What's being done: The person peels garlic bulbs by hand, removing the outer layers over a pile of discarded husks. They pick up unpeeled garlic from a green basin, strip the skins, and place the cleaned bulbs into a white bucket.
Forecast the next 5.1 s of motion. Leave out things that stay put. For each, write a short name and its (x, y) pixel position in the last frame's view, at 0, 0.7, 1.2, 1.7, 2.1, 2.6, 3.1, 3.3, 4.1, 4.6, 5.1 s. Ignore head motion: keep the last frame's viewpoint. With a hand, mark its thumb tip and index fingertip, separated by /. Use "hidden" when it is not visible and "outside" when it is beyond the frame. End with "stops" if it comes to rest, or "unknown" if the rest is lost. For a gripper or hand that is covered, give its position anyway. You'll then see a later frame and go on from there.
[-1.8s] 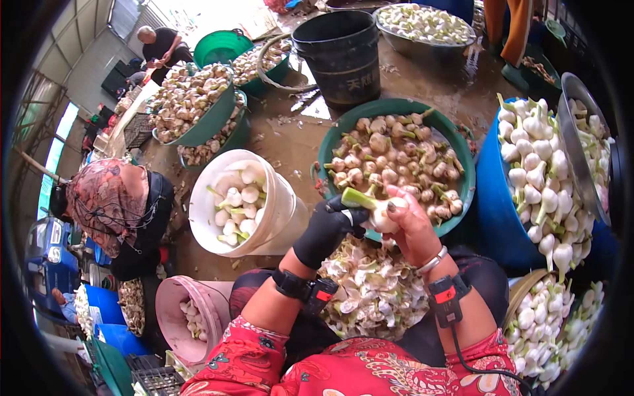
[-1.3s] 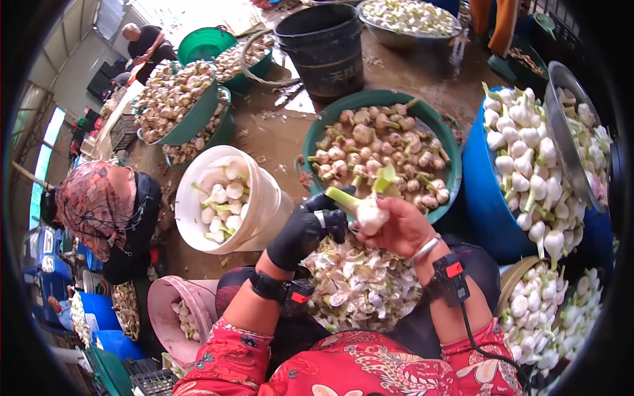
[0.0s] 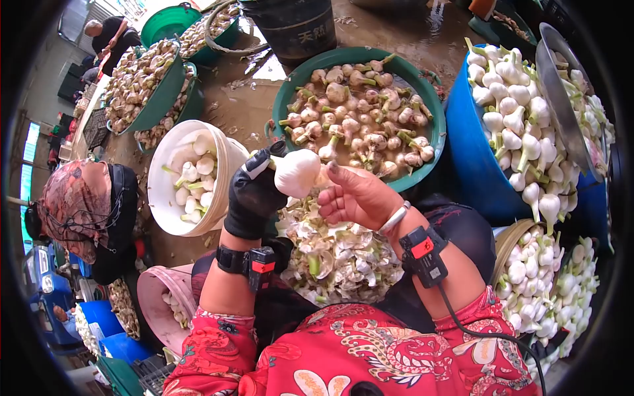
garlic bulb with thin green stem: hidden hidden hidden (353, 160) (340, 156) (344, 160) (340, 165) (343, 175) (320, 165) hidden hidden
left hand: (292, 176)/(284, 151) (213, 154)/(215, 142) (358, 179)/(363, 169) (336, 161)/(342, 154) (326, 170)/(330, 157) (329, 170)/(333, 161) (322, 169)/(329, 160) (320, 177)/(327, 165) (296, 156)/(310, 155) (210, 152)/(209, 139) (348, 182)/(357, 178)
right hand: (331, 170)/(320, 182) (347, 243)/(331, 237) (414, 131)/(409, 122) (348, 179)/(346, 142) (330, 179)/(341, 141) (334, 177)/(345, 139) (334, 182)/(340, 140) (349, 163)/(335, 159) (337, 203)/(333, 196) (369, 182)/(358, 173) (408, 117)/(398, 110)

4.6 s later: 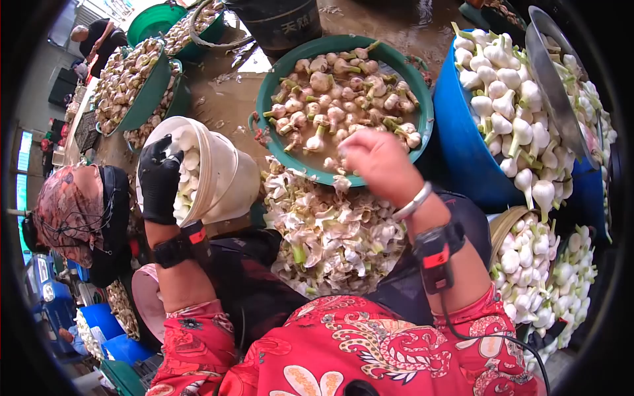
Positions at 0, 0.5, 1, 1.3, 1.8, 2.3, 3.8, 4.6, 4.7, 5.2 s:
small garlic bulb: hidden hidden (324, 151) (315, 153) (319, 152) (319, 161) (309, 158) (268, 156) (250, 162) hidden
left hand: (189, 147)/(188, 134) (334, 172)/(343, 166) (314, 157)/(319, 147) (293, 150)/(303, 144) (296, 153)/(304, 146) (300, 160)/(305, 149) (302, 165)/(303, 152) (240, 152)/(248, 136) (216, 163)/(222, 148) (173, 208)/(171, 195)
right hand: (347, 170)/(336, 161) (385, 101)/(375, 94) (318, 169)/(325, 132) (307, 169)/(312, 139) (316, 156)/(313, 147) (322, 152)/(317, 160) (322, 170)/(321, 166) (377, 129)/(376, 129) (347, 174)/(339, 174) (388, 113)/(380, 104)

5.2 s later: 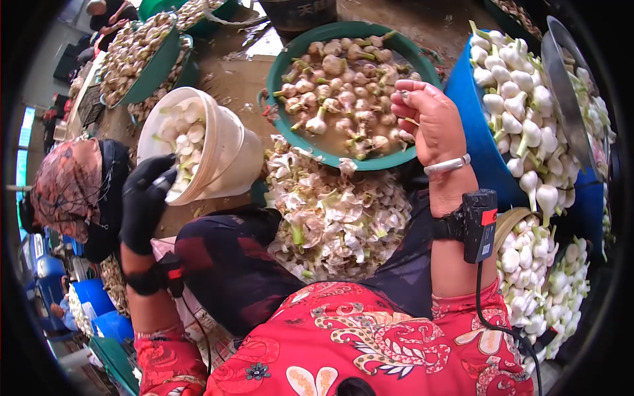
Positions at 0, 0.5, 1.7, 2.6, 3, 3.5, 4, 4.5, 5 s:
garlic bulb with green stem: hidden hidden (325, 129) (319, 179) (324, 140) (297, 118) (244, 99) hidden hidden
left hand: (175, 175)/(174, 162) (350, 140)/(352, 134) (297, 127)/(306, 118) (306, 134)/(317, 123) (303, 130)/(308, 105) (269, 109)/(278, 101) (226, 111)/(230, 96) (362, 143)/(370, 135) (347, 116)/(350, 113)
right hand: (405, 95)/(398, 86) (413, 81)/(402, 76) (325, 134)/(322, 110) (324, 151)/(307, 167) (334, 125)/(319, 132) (317, 193)/(315, 188) (365, 104)/(362, 108) (444, 72)/(435, 70) (408, 82)/(403, 74)

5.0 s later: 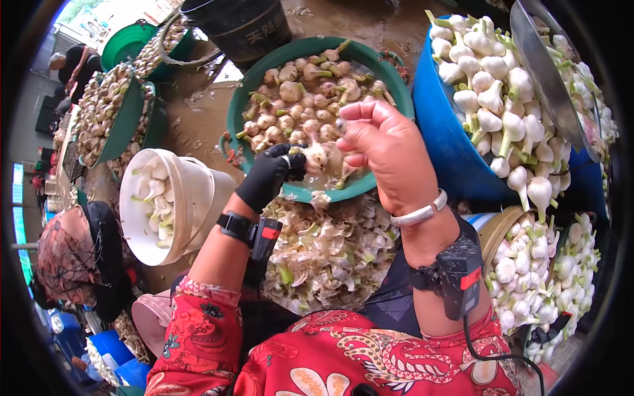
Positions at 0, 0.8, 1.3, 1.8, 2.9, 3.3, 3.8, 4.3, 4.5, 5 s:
lumpy garlic bulb with short stem: (314, 158) (279, 191) (278, 186) (276, 188) (281, 195) (284, 202) (263, 194) (253, 183) (256, 186) (268, 207)
left hand: (303, 158)/(307, 152) (259, 209)/(268, 175) (259, 202)/(262, 177) (246, 191)/(254, 176) (243, 200)/(250, 185) (263, 217)/(267, 194) (253, 218)/(255, 165) (252, 200)/(240, 163) (252, 201)/(248, 166) (257, 221)/(269, 183)
right hand: (346, 125)/(343, 112) (299, 173)/(291, 163) (273, 208)/(267, 165) (267, 212)/(265, 172) (266, 222)/(264, 179) (273, 224)/(263, 193) (280, 206)/(287, 191) (307, 237)/(301, 231) (277, 199)/(286, 201) (321, 151)/(316, 158)

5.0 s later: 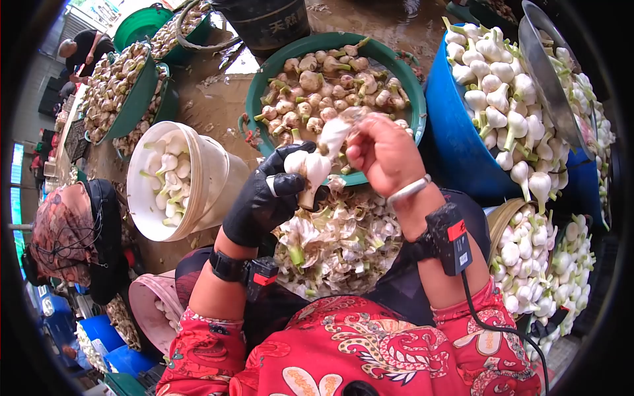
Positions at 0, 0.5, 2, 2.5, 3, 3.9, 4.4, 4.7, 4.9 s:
lumpy garlic bulb with short stem: (308, 168) (283, 153) hidden hidden hidden hidden hidden hidden hidden
large garlic bulb with stem: hidden hidden hidden (307, 153) (301, 148) (288, 171) (280, 149) (254, 139) (168, 136)
left hand: (298, 179)/(308, 148) (272, 166)/(282, 133) (304, 170)/(301, 165) (271, 152)/(286, 140) (267, 150)/(274, 142) (264, 154)/(275, 144) (249, 144)/(265, 132) (223, 148)/(234, 135) (160, 146)/(157, 132)
right hand: (360, 121)/(356, 127) (324, 169)/(323, 169) (338, 181)/(333, 160) (305, 179)/(297, 129) (299, 159)/(297, 132) (309, 166)/(307, 153) (298, 183)/(310, 171) (342, 135)/(335, 134) (349, 159)/(338, 163)

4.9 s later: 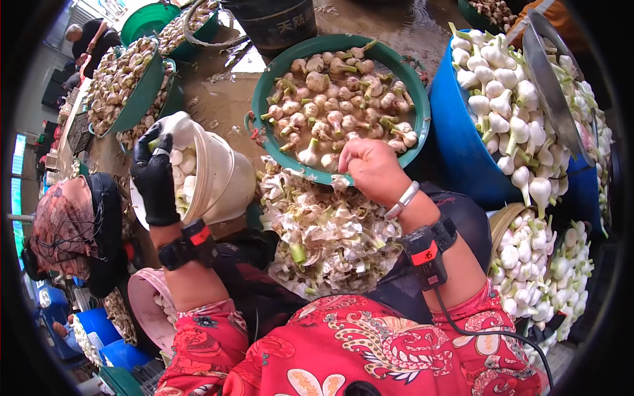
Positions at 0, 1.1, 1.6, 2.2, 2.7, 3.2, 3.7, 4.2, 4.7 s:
garlic bulb with green stem: hidden (346, 147) (324, 152) (324, 154) (323, 148) (319, 205) (308, 171) (304, 158) (298, 161)
left hand: (168, 139)/(165, 125) (329, 141)/(335, 134) (296, 151)/(305, 147) (297, 152)/(302, 147) (299, 151)/(304, 151) (308, 176)/(316, 154) (287, 155)/(294, 146) (274, 149)/(286, 136) (279, 151)/(282, 143)
right hand: (355, 158)/(344, 162) (346, 160)/(350, 121) (316, 161)/(317, 132) (313, 163)/(316, 132) (312, 152)/(316, 130) (313, 179)/(301, 197) (313, 152)/(312, 151) (325, 159)/(323, 147) (318, 186)/(322, 182)

